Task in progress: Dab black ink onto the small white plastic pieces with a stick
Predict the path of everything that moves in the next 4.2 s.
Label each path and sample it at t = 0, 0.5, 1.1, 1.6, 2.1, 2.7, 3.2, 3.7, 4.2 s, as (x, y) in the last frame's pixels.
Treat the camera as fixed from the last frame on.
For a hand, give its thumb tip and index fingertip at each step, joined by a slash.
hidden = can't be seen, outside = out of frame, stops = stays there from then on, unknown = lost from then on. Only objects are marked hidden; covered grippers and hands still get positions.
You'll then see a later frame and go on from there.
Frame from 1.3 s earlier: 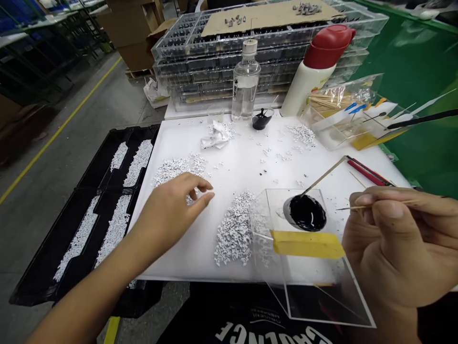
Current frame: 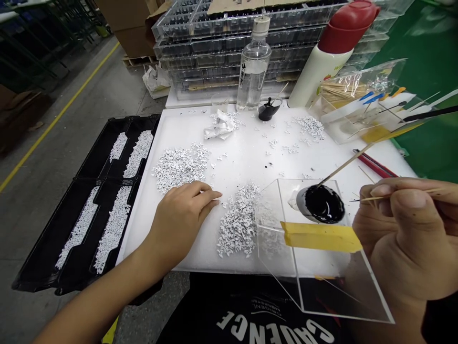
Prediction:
thin wooden stick with inked tip: (394, 196) (398, 196) (396, 196) (392, 196) (390, 197) (387, 197) (384, 197) stops
small white plastic piece: (219, 198) (220, 204) (244, 225) (250, 231) (250, 232) (252, 239) (249, 234) (248, 232) (186, 164)
left hand: (213, 198)/(219, 196) (216, 201)/(217, 205) (236, 226)/(242, 226) (240, 229)/(241, 230) (240, 232)/(243, 232) (246, 238)/(247, 238) (245, 236)/(242, 237) (244, 233)/(242, 235) (189, 170)/(191, 165)
right hand: (392, 187)/(410, 189) (398, 189)/(413, 189) (389, 186)/(407, 188) (389, 185)/(405, 186) (386, 188)/(402, 188) (385, 191)/(403, 189) (377, 188)/(395, 185) (372, 189)/(391, 185) (372, 190)/(396, 186)

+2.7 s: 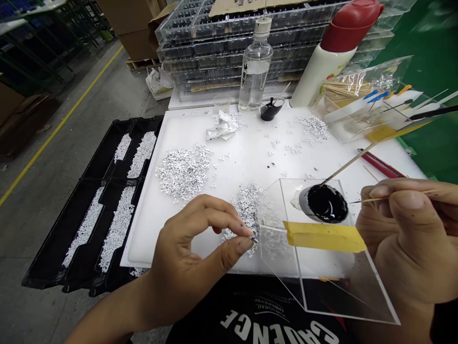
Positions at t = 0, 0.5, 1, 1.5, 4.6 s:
small white plastic piece: (254, 239) (251, 234) (251, 231) (189, 164) hidden
left hand: (248, 237)/(250, 237) (248, 235)/(244, 237) (246, 233)/(245, 235) (192, 170)/(193, 165) (239, 205)/(243, 206)
right hand: (389, 191)/(408, 189) (382, 188)/(400, 184) (376, 189)/(397, 184) (376, 190)/(401, 186) unknown

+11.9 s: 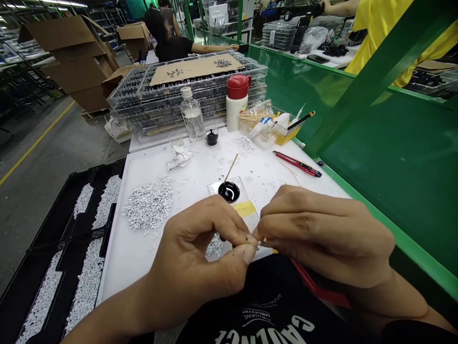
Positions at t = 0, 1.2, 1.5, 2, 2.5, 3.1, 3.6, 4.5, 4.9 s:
thin wooden stick with inked tip: (264, 240) hidden hidden hidden hidden hidden hidden (268, 295) (260, 298)
small white plastic piece: (258, 245) (290, 338) (282, 313) (283, 305) (282, 300) (276, 291) (269, 285) (262, 298) (257, 302)
left hand: (252, 246)/(246, 261) (291, 343)/(277, 326) (282, 307)/(275, 317) (280, 297)/(280, 306) (278, 298)/(275, 301) (271, 291)/(270, 291) (264, 287)/(265, 283) (258, 303)/(261, 300) (253, 307)/(254, 301)
right hand: (267, 240)/(254, 242) (284, 328)/(283, 317) (280, 313)/(280, 310) (280, 303)/(282, 300) (278, 299)/(281, 296) (273, 289)/(275, 286) (268, 287)/(270, 283) (269, 294)/(262, 294) (265, 301)/(259, 306)

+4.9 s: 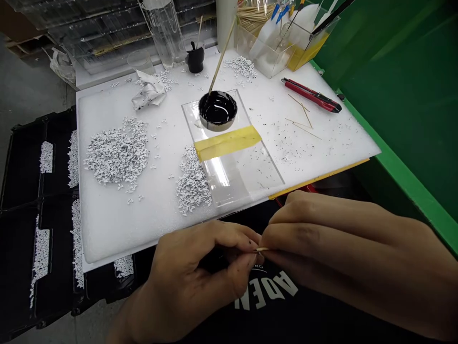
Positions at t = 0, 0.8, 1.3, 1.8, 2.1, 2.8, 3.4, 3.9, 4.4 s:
thin wooden stick with inked tip: (263, 248) (256, 245) (260, 241) (265, 236) (264, 232) (258, 239) (262, 245) hidden hidden
small white plastic piece: (258, 252) (251, 249) (255, 243) (259, 247) (258, 244) (253, 245) (254, 251) (129, 147) hidden
left hand: (252, 255)/(254, 252) (251, 247)/(248, 249) (251, 247)/(253, 249) (251, 252)/(259, 254) (252, 250)/(260, 251) (253, 252)/(248, 249) (260, 263)/(245, 255) (125, 150)/(128, 146) (172, 161)/(171, 163)
right hand: (272, 253)/(261, 256) (272, 253)/(263, 262) (269, 244)/(259, 247) (264, 251)/(261, 247) (262, 246)/(262, 243) (260, 246)/(251, 242) (263, 241)/(252, 245) unknown

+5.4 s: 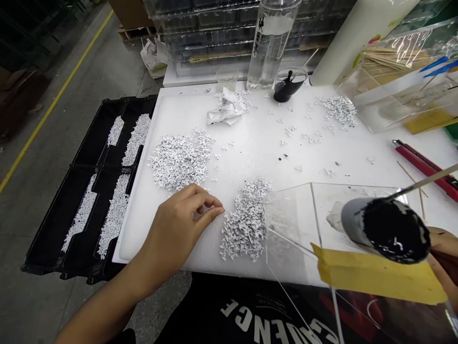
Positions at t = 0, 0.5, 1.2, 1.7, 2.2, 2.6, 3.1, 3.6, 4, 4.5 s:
small white plastic piece: hidden hidden hidden hidden (241, 199) (240, 198) (244, 195) (386, 280) (384, 275) (390, 273)
left hand: (222, 207)/(219, 209) (224, 207)/(227, 208) (234, 197)/(235, 198) (247, 211)/(248, 211) (244, 199)/(239, 203) (239, 192)/(236, 196) (240, 195)/(243, 194) (337, 249)/(364, 269) (336, 243)/(357, 272) (335, 245)/(365, 273)

